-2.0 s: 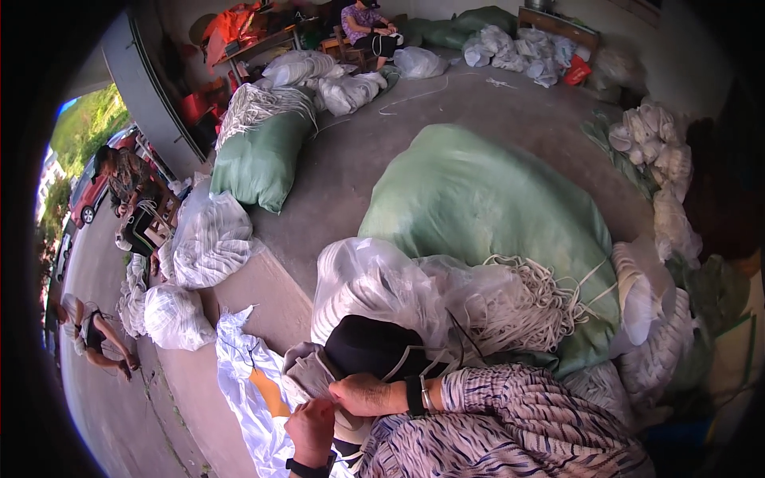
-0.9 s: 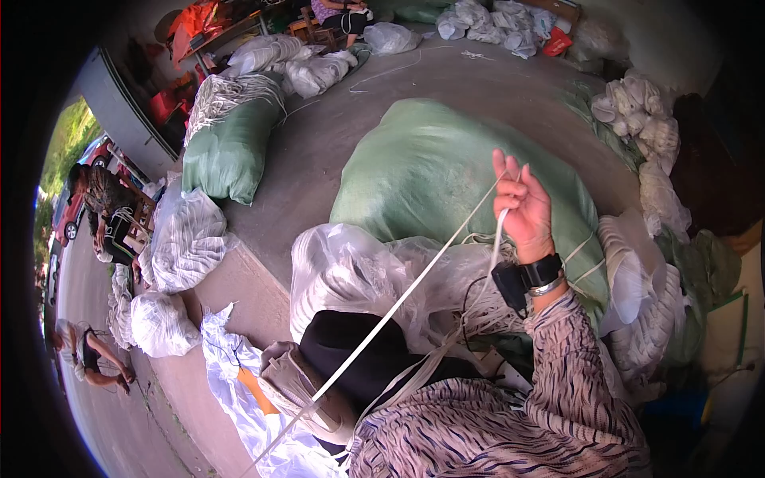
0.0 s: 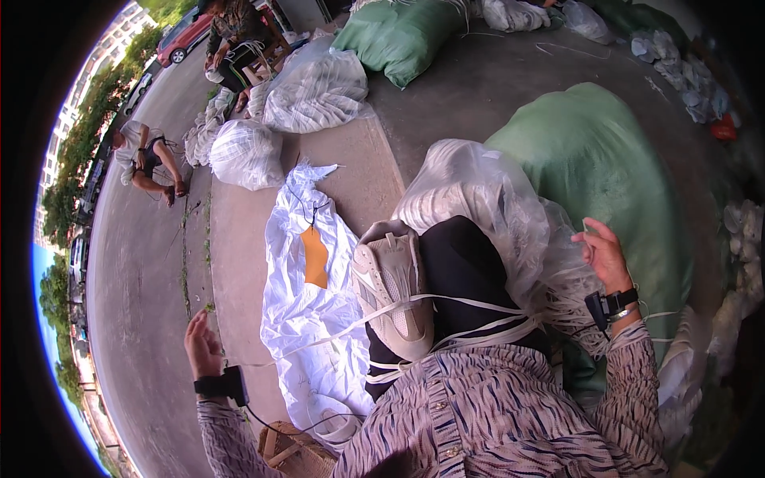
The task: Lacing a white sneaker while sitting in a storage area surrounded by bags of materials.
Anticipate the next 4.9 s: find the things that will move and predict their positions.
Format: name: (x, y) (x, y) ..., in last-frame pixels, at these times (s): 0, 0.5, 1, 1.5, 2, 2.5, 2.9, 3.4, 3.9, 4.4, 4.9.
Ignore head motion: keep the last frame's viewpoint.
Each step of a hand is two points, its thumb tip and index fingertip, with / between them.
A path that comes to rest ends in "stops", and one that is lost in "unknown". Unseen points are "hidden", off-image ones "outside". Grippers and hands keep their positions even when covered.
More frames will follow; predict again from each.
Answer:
white sneaker: (393, 289) (396, 281) (395, 276) (391, 275) (390, 272) (387, 266) (388, 249) (393, 254) (385, 254) (384, 249) (393, 272)
white shoelace: (412, 300) (429, 307) (426, 298) (426, 307) hidden hidden hidden hidden hidden hidden (415, 283)
left hand: (200, 322)/(205, 318) (415, 294)/(410, 294) (417, 298)/(411, 297) (420, 298)/(412, 298) (424, 304)/(420, 294) (420, 280)/(417, 277) (415, 262)/(414, 257) (421, 280)/(411, 285) (422, 287)/(410, 291) (417, 275)/(411, 281) (410, 268)/(410, 273)
right hand: (593, 237)/(590, 224) (442, 300)/(443, 299) (429, 303)/(434, 303) (426, 300)/(429, 305) (423, 297)/(425, 287) (426, 310)/(428, 299) (423, 304)/(431, 298) (422, 298)/(427, 295) (426, 297)/(430, 292) (423, 297)/(422, 292) (414, 286)/(421, 283)

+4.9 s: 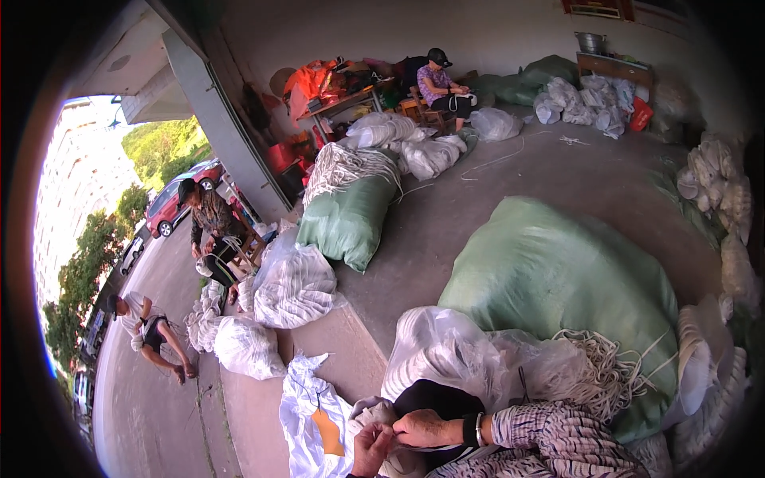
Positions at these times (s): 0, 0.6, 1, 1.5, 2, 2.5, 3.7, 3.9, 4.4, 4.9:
white sneaker: (382, 433) (379, 441) (378, 443) (380, 447) (377, 449) (381, 450) (379, 446) (372, 443) (372, 440) (380, 456)
white shoelace: (397, 437) (409, 437) (412, 440) (401, 446) (405, 444) (401, 449) (388, 449) (387, 447) (383, 442) (378, 436)
left hand: (389, 428)/(391, 431) (392, 436)/(391, 425) (398, 436)/(392, 423) (362, 442)/(365, 438) (369, 450)/(371, 444) (388, 456)/(390, 459) (387, 455)/(377, 449) (391, 455)/(382, 444) (394, 458)/(388, 451) (361, 416)/(351, 400)
right hand: (397, 439)/(403, 436) (396, 404)/(395, 401) (406, 417)/(410, 413) (395, 377)/(395, 386) (478, 319)/(472, 323) (382, 427)/(386, 431) (387, 448)/(397, 452) (385, 454)/(394, 451) (392, 453)/(393, 449) (356, 368)/(356, 364)

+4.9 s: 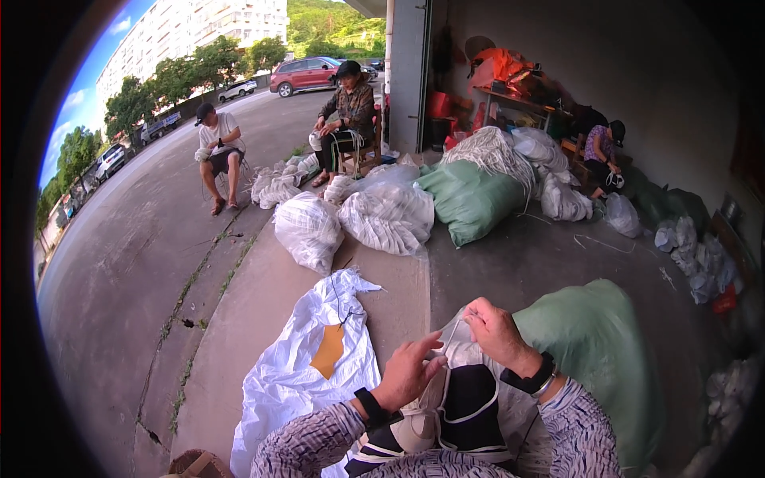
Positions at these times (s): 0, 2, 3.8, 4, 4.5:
white shoelace: (438, 388) (491, 362) (446, 409) (445, 411) (445, 391)
left hand: (440, 362)/(439, 342) (463, 379)/(470, 388) (427, 416)/(434, 412) (426, 415)/(435, 411) (418, 421)/(425, 415)
right hand: (469, 320)/(469, 316) (670, 187)/(662, 182) (455, 415)/(452, 422) (447, 424)/(448, 430) (476, 342)/(475, 355)

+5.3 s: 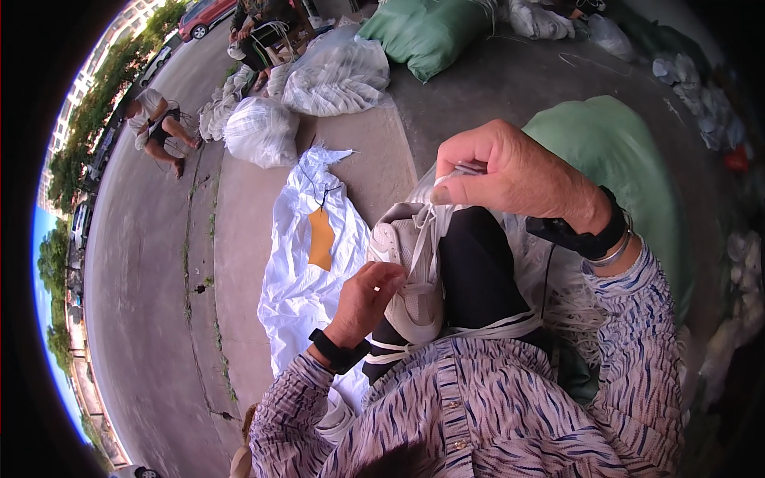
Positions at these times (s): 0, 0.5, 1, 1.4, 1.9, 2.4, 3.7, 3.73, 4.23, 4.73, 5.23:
white sneaker: (409, 272) (409, 272) (409, 272) (409, 272) (408, 270) (405, 274) (400, 274) (400, 274) (399, 273) (401, 254) (401, 259)
white shoelace: (421, 245) (436, 248) (407, 288) (406, 285) (411, 288) (409, 285) (410, 286) (410, 286) (406, 287) (411, 275) (414, 265)
left hand: (405, 286)/(404, 272) (304, 234)/(315, 237) (167, 356)/(168, 354) (304, 258)/(312, 270) (403, 311)/(395, 304) (391, 289)/(392, 295) (392, 285)/(388, 289) (392, 285)/(388, 289) (390, 288)/(386, 280) (394, 269)/(403, 256) (411, 254)/(409, 252)
right hand: (433, 195)/(453, 195) (533, 221)/(536, 222) (662, 264)/(660, 275) (473, 226)/(461, 224) (455, 272)/(454, 263) (455, 259)/(448, 250) (441, 275)/(448, 274) (441, 274)/(448, 273) (440, 280)/(437, 273) (435, 269)/(430, 266) (429, 274)/(429, 268)

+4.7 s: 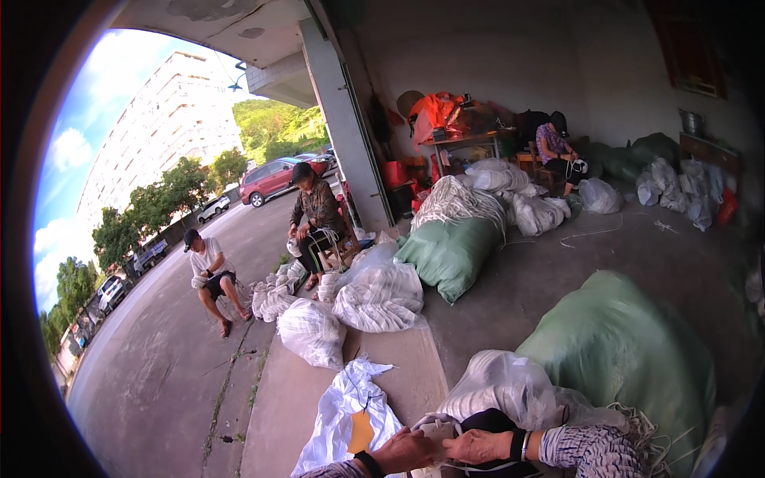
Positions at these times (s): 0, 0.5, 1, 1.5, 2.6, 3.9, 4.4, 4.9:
white shoelace: (440, 459) (443, 452) (433, 450) (450, 446) (442, 457) (439, 459) (428, 457) (420, 456)
left hand: (426, 455)/(434, 447) (440, 444)/(439, 443) (429, 442)/(434, 443) (459, 443)/(470, 441) (415, 471)/(413, 466) (391, 440)/(391, 437) (350, 433)/(352, 434) (302, 423)/(305, 425)
right hand: (458, 453)/(454, 451) (454, 458)/(455, 454) (431, 452)/(431, 454) (453, 419)/(449, 422) (463, 434)/(464, 440) (474, 474)/(470, 476) (466, 450)/(464, 446) (473, 435)/(468, 433)

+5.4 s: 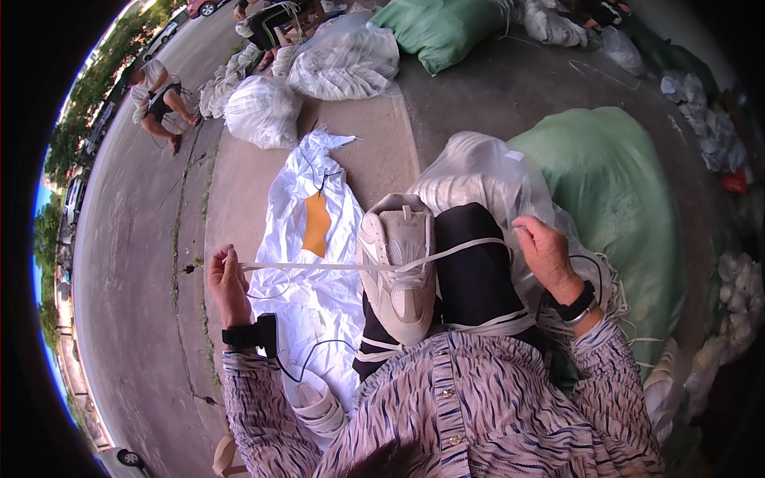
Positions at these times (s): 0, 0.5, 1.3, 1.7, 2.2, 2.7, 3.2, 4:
white shoelace: (388, 268) (403, 270) (413, 272) (413, 274) (406, 279) (414, 275) (416, 244) (405, 259)
left hand: (234, 251)/(238, 250) (365, 259)/(368, 257) (387, 265)/(379, 270) (384, 266)/(381, 275) (386, 272)/(395, 250) (400, 265)/(393, 260) (401, 224)/(408, 226) (222, 217)/(238, 210)
right hand: (520, 237)/(520, 229) (472, 230)/(465, 211) (449, 258)/(446, 257) (444, 257)/(443, 258) (437, 261)/(435, 255) (433, 267)/(434, 261) (423, 229)/(418, 231) (620, 153)/(611, 156)

